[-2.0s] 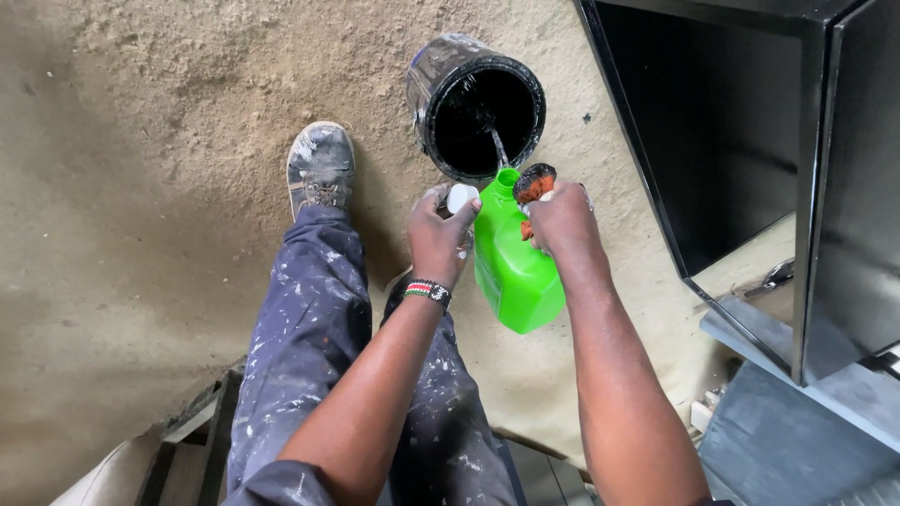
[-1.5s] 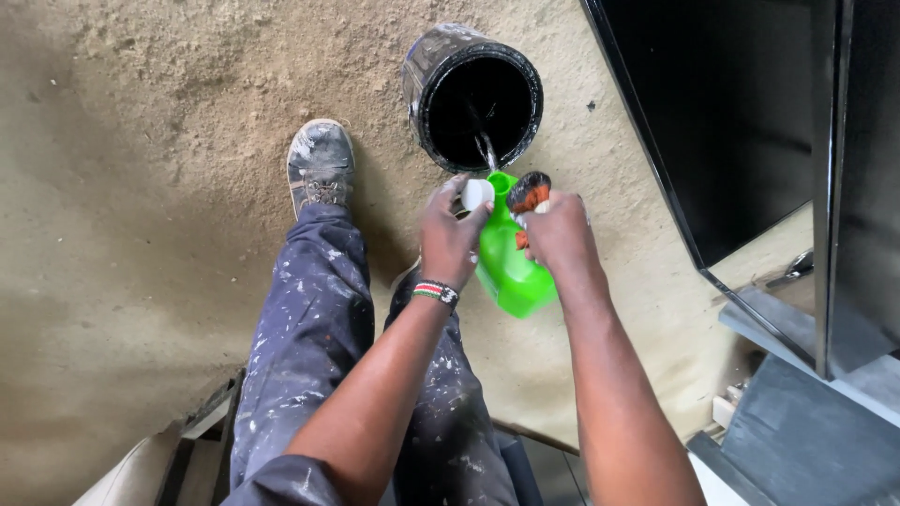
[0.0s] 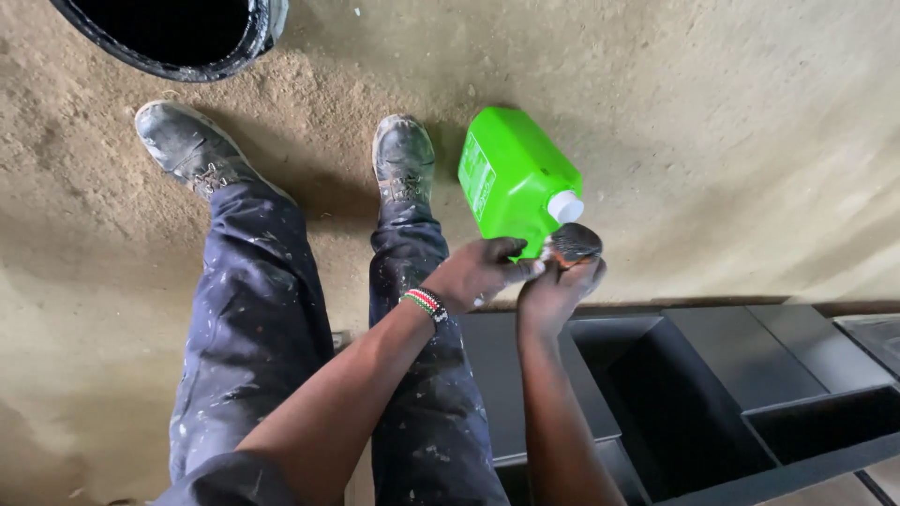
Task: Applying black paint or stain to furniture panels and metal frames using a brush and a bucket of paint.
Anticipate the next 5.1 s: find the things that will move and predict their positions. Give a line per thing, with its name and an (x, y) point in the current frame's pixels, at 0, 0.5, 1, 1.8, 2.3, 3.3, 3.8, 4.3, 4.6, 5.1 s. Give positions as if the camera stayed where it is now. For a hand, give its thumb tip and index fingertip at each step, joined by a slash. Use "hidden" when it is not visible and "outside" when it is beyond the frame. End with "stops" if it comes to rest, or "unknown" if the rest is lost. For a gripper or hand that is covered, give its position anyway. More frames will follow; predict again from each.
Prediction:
white jug cap: (565, 207) (578, 205) (586, 206) (572, 209) stops
black paint can: (172, 22) (172, 22) (172, 22) outside (103, 2) (287, 102) (328, 103) (334, 113) (322, 113) (333, 105)
orange cloth paint dauber: (572, 247) (474, 199) (478, 193) (248, 124) (11, 115) (176, 123) (193, 126) (192, 133) (203, 130) (198, 128)
left hand: (536, 257)/(530, 246) (492, 201)/(491, 208) (491, 207)/(483, 225) (277, 139)/(274, 158) (90, 110)/(80, 119) (208, 145)/(211, 156) (217, 146)/(219, 163) (217, 156)/(230, 172) (220, 150)/(237, 168) (224, 143)/(235, 162)
right hand: (550, 240)/(581, 245) (569, 207)/(579, 189) (593, 194)/(592, 205) (323, 60)/(360, 24) (325, 94)/(340, 54) (444, 154)/(451, 105) (465, 145)/(472, 93) (461, 153)/(465, 105) (447, 136)/(453, 94) (459, 122)/(458, 89)

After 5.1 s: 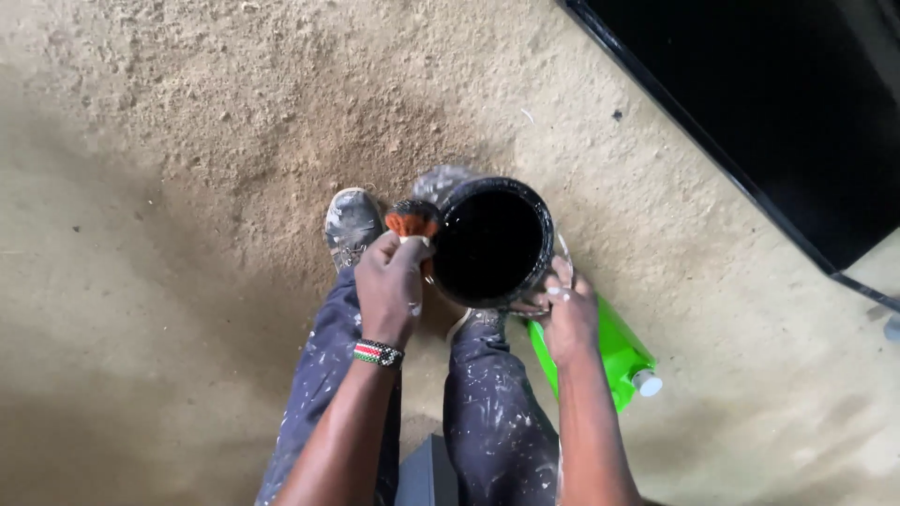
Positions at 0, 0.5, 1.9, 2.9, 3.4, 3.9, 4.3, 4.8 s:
black paint can: (487, 238) (488, 213) (481, 203) (446, 77) (446, 77) (446, 77) (468, 82) (473, 88)
orange cloth paint dauber: (412, 225) (400, 212) (388, 200) (456, 189) (474, 101) (484, 114) (449, 117) (454, 117)
left hand: (426, 242)/(423, 256) (418, 230)/(415, 244) (408, 220)/(410, 230) (445, 196)/(439, 196) (442, 192)/(450, 193) (414, 187)/(425, 182) (456, 181)/(433, 162) (468, 172)/(438, 160)
right hand: (554, 276)/(558, 253) (551, 268)/(558, 240) (549, 244)/(557, 219) (464, 180)/(460, 195) (479, 95)/(482, 90) (485, 99)/(486, 103) (447, 100)/(451, 100) (454, 108)/(453, 102)

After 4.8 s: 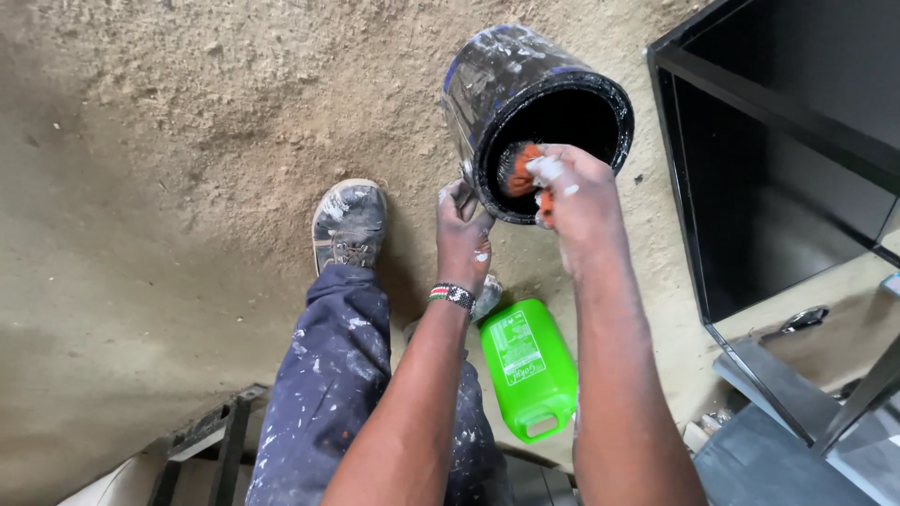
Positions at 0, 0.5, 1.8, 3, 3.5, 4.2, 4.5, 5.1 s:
black paint can: (539, 125) (539, 131) outside outside stops
orange cloth paint dauber: (526, 173) (535, 189) outside outside outside outside outside outside
left hand: (501, 209)/(468, 177) (505, 224)/(494, 198) outside outside unknown
right hand: (532, 167)/(528, 153) (546, 178)/(538, 179) outside outside outside outside outside outside

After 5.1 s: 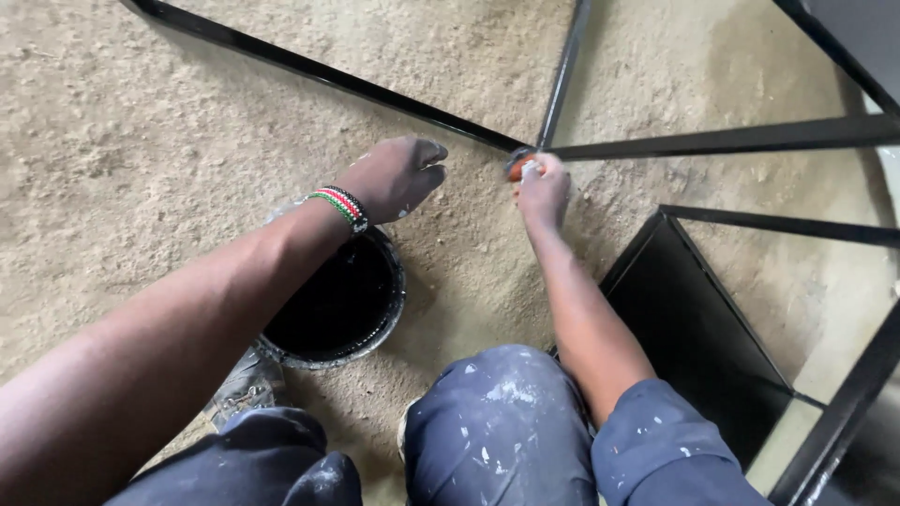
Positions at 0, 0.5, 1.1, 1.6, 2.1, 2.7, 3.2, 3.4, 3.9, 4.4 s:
orange cloth paint dauber: (522, 167) (400, 83) outside outside outside hidden hidden hidden hidden hidden
left hand: (446, 170)/(432, 174) (232, 78)/(248, 83) (68, 8)/outside outside outside outside outside outside (51, 93)/(65, 69) (46, 99)/(61, 74)
right hand: (532, 161)/(524, 164) (406, 65)/(402, 60) outside outside outside (177, 54)/(196, 53) outside outside (203, 17)/(214, 11) (297, 66)/(307, 55)

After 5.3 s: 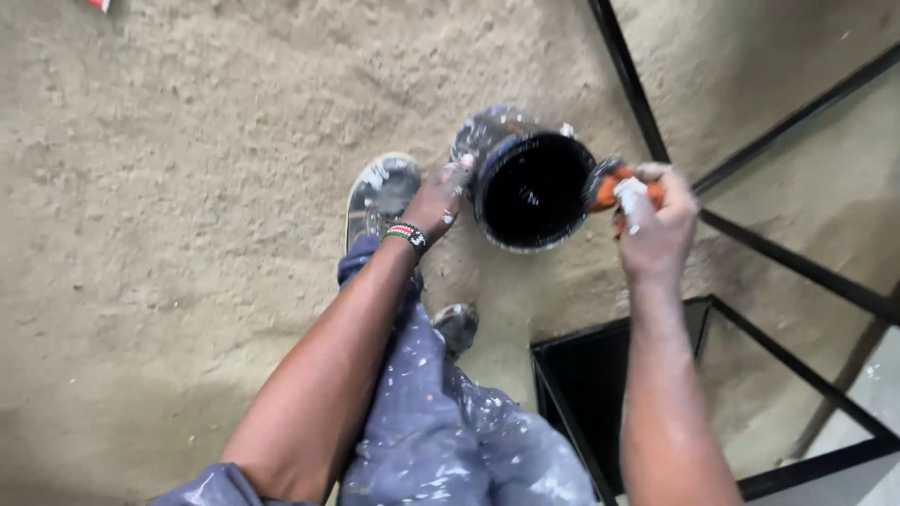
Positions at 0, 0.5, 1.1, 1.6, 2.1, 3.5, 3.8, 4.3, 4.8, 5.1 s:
black paint can: (526, 180) (529, 182) (503, 178) (521, 180) (586, 288) (513, 283) (514, 304) (521, 362) (498, 324) (488, 321)
orange cloth paint dauber: (616, 188) (567, 257) (521, 282) (524, 319) (543, 398) (554, 420) (532, 420) (501, 427) (495, 408) (483, 413)
left hand: (470, 159)/(476, 168) (540, 129)/(512, 119) (541, 171)/(521, 128) (552, 180)/(552, 177) (552, 288)/(552, 275) (457, 265)/(463, 251) (463, 299)/(460, 274) (450, 369)/(449, 355) (435, 356)/(435, 327) (438, 372)/(417, 362)
right hand: (622, 184)/(620, 171) (562, 268)/(579, 248) (521, 294)/(532, 279) (523, 330)/(532, 314) (542, 408)/(551, 394) (562, 425)/(560, 411) (542, 425)/(542, 416) (512, 421)/(508, 418) (505, 402)/(503, 394) (491, 404)/(489, 397)

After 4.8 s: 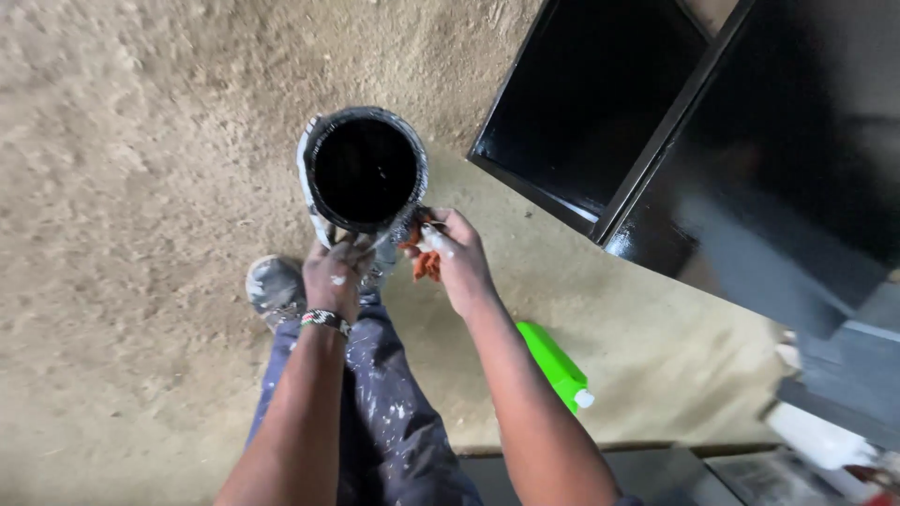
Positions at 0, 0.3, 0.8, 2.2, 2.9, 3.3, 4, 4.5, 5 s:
orange cloth paint dauber: (420, 239) (418, 253) (569, 193) hidden (575, 142) (472, 262) (452, 286) (458, 288) (484, 267)
left hand: (356, 245)/(344, 223) (373, 255)/(368, 262) (462, 227)/(462, 217) (650, 64)/(642, 54) (512, 146)/(514, 136) (403, 235)/(416, 242) (364, 278)/(366, 272) (364, 287)/(382, 293) (403, 268)/(399, 261)
right hand: (423, 227)/(419, 222) (414, 239)/(414, 235) (566, 188)/(546, 195) outside (569, 121)/(563, 134) (472, 247)/(464, 239) (457, 274)/(451, 268) (463, 275)/(457, 267) (485, 256)/(480, 247)

